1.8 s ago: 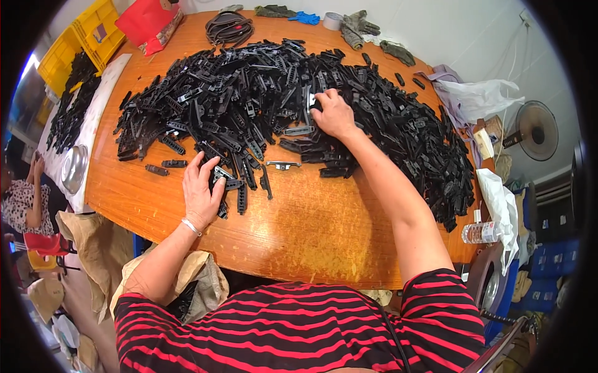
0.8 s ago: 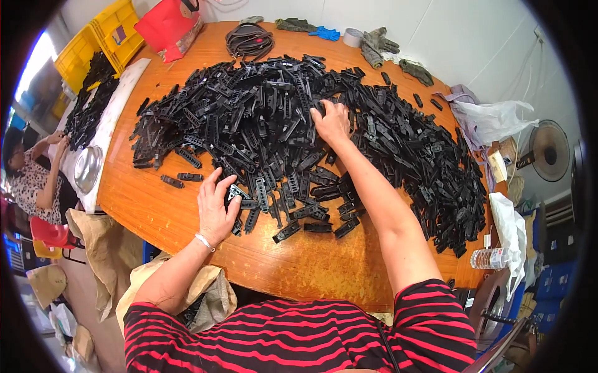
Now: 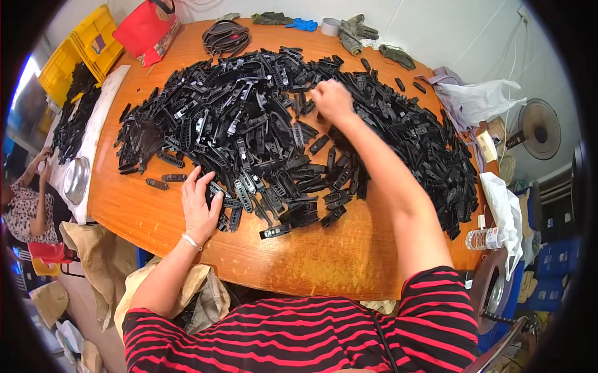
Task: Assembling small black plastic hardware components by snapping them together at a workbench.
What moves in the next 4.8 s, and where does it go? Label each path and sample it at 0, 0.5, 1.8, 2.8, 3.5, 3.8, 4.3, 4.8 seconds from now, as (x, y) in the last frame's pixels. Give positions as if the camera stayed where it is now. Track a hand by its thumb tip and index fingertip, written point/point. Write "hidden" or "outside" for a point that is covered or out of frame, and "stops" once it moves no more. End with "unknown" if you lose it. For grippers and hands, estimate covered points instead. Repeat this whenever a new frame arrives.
black plastic clip base: (275, 231) (275, 231) (275, 231) (273, 245) (278, 246) (281, 246) (285, 246) (283, 242)
black slotted plastic strip: hidden hidden (235, 222) (243, 238) (276, 229) (297, 223) (284, 232) (282, 230)
right hand: (310, 91)/(316, 92) (320, 113)/(321, 103) (302, 224)/(291, 218) (282, 240)/(280, 238) (286, 243)/(282, 239) (311, 227)/(311, 230) (298, 233)/(300, 236) (289, 231)/(296, 232)

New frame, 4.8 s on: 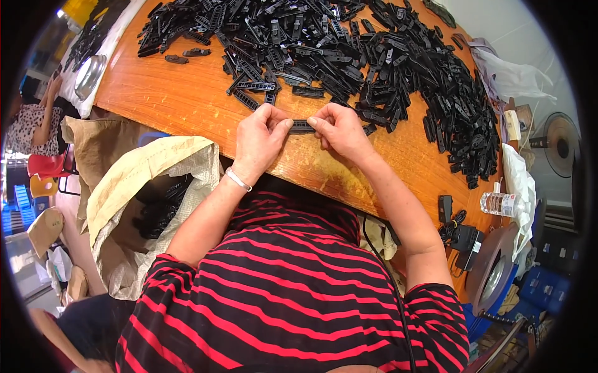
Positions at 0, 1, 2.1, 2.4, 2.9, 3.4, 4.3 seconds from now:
black plastic clip base: (369, 129) (369, 129) (342, 132) (292, 133) (296, 134) (300, 134) (304, 135)
black slotted plastic strip: hidden (240, 110) (240, 110) (251, 111) (288, 109) (302, 124) (304, 129)
left hand: (289, 122)/(281, 121) (288, 125)/(273, 120) (225, 149)/(217, 143) (239, 115)/(236, 107) (290, 114)/(287, 121) (294, 112)/(290, 109) (294, 126)/(282, 127)
right hand: (309, 119)/(315, 124) (312, 122)/(318, 122) (346, 137)/(348, 134) (299, 139)/(301, 135) (298, 121)/(294, 119) (315, 123)/(314, 123) (312, 126)/(322, 130)

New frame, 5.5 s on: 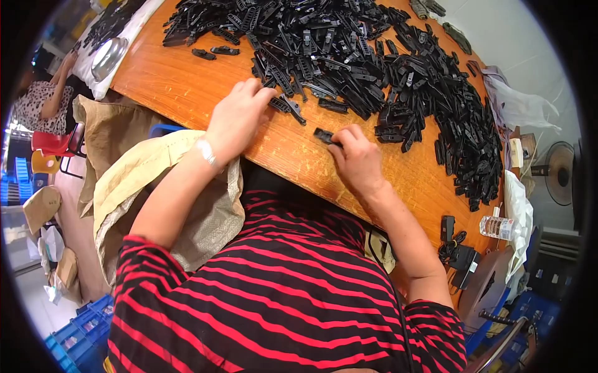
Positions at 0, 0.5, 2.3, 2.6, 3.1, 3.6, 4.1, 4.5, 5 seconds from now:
black plastic clip base: (326, 137) (318, 139) (182, 189) hidden hidden hidden hidden hidden hidden
black slotted plastic strip: (278, 104) (308, 122) (184, 186) hidden hidden hidden hidden hidden hidden
black plastic clip base: hidden hidden (388, 137) (356, 148) (321, 139) (326, 144) (323, 145) (321, 144) hidden
black slotted plastic strip: hidden hidden (292, 105) (292, 105) (301, 118) (330, 135) (325, 140) (322, 140) hidden
left hand: (261, 114)/(266, 102) (299, 127)/(303, 110) (183, 196)/(180, 185) (268, 135)/(264, 125) (291, 117)/(291, 108) (324, 123)/(319, 123) (316, 131)/(308, 129) (315, 134)/(302, 129) (176, 203)/(173, 194)
right hand: (333, 145)/(338, 141) (321, 116)/(324, 114) (390, 144)/(394, 134) (354, 151)/(365, 144) (323, 141)/(330, 133) (341, 133)/(339, 136) (330, 138)/(339, 144) (328, 140)/(341, 143) (390, 135)/(392, 127)

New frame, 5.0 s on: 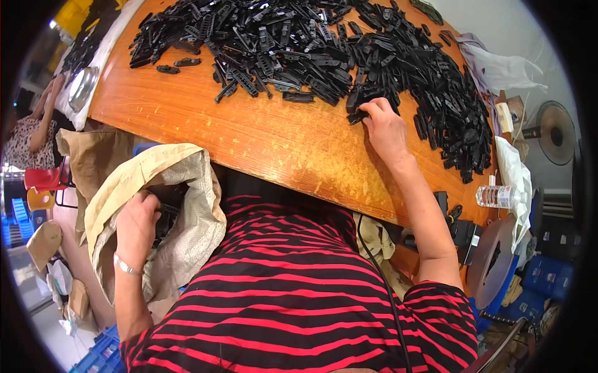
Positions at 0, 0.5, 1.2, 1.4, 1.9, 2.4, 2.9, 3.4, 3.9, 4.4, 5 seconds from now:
black plastic clip base: (359, 116) (311, 131) (300, 136) (300, 136) (304, 139) (301, 139) (271, 172) hidden hidden hidden hidden
black slotted plastic strip: hidden (264, 93) (300, 111) (301, 116) (304, 134) (302, 135) (271, 167) hidden hidden hidden hidden
black plastic clip base: (298, 97) (298, 97) (298, 97) (298, 97) (298, 97) (298, 97) (298, 97) (296, 104) (278, 127) (281, 129) (282, 130)
black slotted plastic strip: hidden hidden hidden hidden hidden hidden hidden hidden (228, 94) (272, 108) (282, 125)
left hand: (161, 219)/(156, 211) (257, 95)/(262, 86) (298, 115)/(295, 102) (297, 118)/(292, 107) (297, 127)/(286, 125) (295, 130)/(281, 126) (256, 168)/(253, 165) (211, 156)/(205, 147) (222, 106)/(213, 98) (270, 113)/(263, 101) (275, 116)/(266, 119)
right hand: (364, 118)/(364, 110) (318, 137)/(322, 127) (307, 101)/(305, 106) (318, 113)/(315, 120) (313, 130)/(317, 135) (309, 133)/(318, 135) (292, 149)/(294, 153) (303, 110)/(308, 98) (281, 130)/(290, 119) (287, 99)/(288, 104) (288, 122)/(298, 127)

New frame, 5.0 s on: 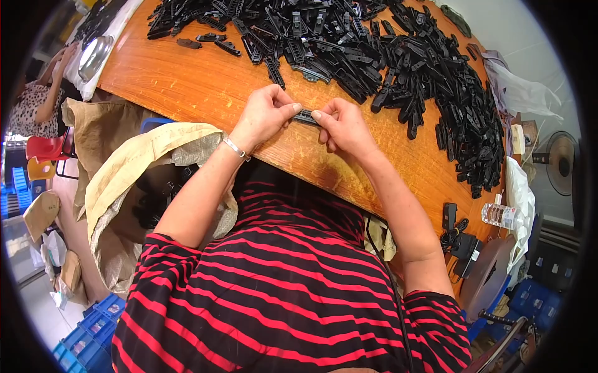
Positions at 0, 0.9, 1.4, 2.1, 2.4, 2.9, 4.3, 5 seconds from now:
black plastic clip base: hidden hidden (357, 84) (299, 119) (310, 120) (309, 122) hidden hidden
black slotted plastic strip: (275, 73) (275, 73) (275, 73) (292, 84) (308, 108) (310, 115) hidden hidden
black plastic clip base: hidden hidden hidden hidden hidden (352, 91) (328, 107) (312, 117)
black slotted plastic strip: hidden hidden hidden hidden hidden hidden (311, 73) (316, 91)
left hand: (299, 104)/(289, 106) (234, 164)/(219, 156) (236, 143)/(234, 129) (306, 82)/(285, 85) (307, 87)/(299, 84) (303, 109)/(294, 107) (273, 137)/(271, 128) (301, 95)/(301, 86)
right hand: (312, 112)/(321, 118) (336, 119)/(345, 117) (349, 90)/(358, 79) (302, 108)/(313, 90) (322, 102)/(320, 109) (317, 112)/(325, 117) (337, 113)/(341, 109) (328, 85)/(333, 80)

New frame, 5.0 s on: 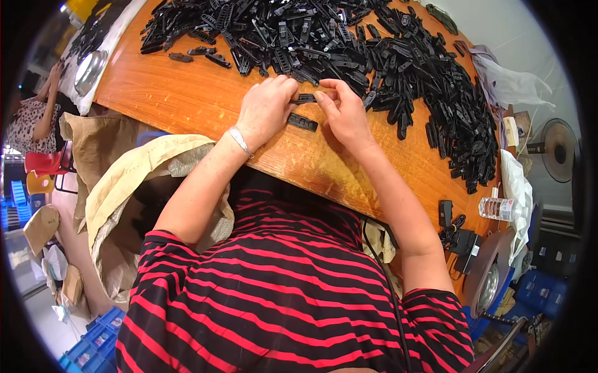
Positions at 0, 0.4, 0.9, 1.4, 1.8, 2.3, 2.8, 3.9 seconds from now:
black plastic clip base: (302, 122) (302, 122) (299, 126) (296, 119) (298, 111) (277, 140) hidden hidden
black slotted plastic strip: (305, 98) (304, 118) (300, 121) (297, 115) (299, 105) (277, 135) hidden hidden
black plastic clip base: hidden hidden hidden hidden hidden hidden (305, 77) (300, 122)
left hand: (290, 103)/(289, 94) (296, 112)/(292, 107) (294, 114)/(283, 114) (291, 106)/(278, 103) (295, 99)/(276, 92) (275, 145)/(272, 139) (168, 204)/(160, 188) (278, 136)/(264, 131)
right hand: (316, 92)/(320, 87) (316, 116)/(317, 119) (309, 119)/(316, 122) (303, 115)/(315, 121) (304, 108)/(317, 114) (304, 125)/(309, 128) (310, 88)/(315, 79) (302, 131)/(302, 117)

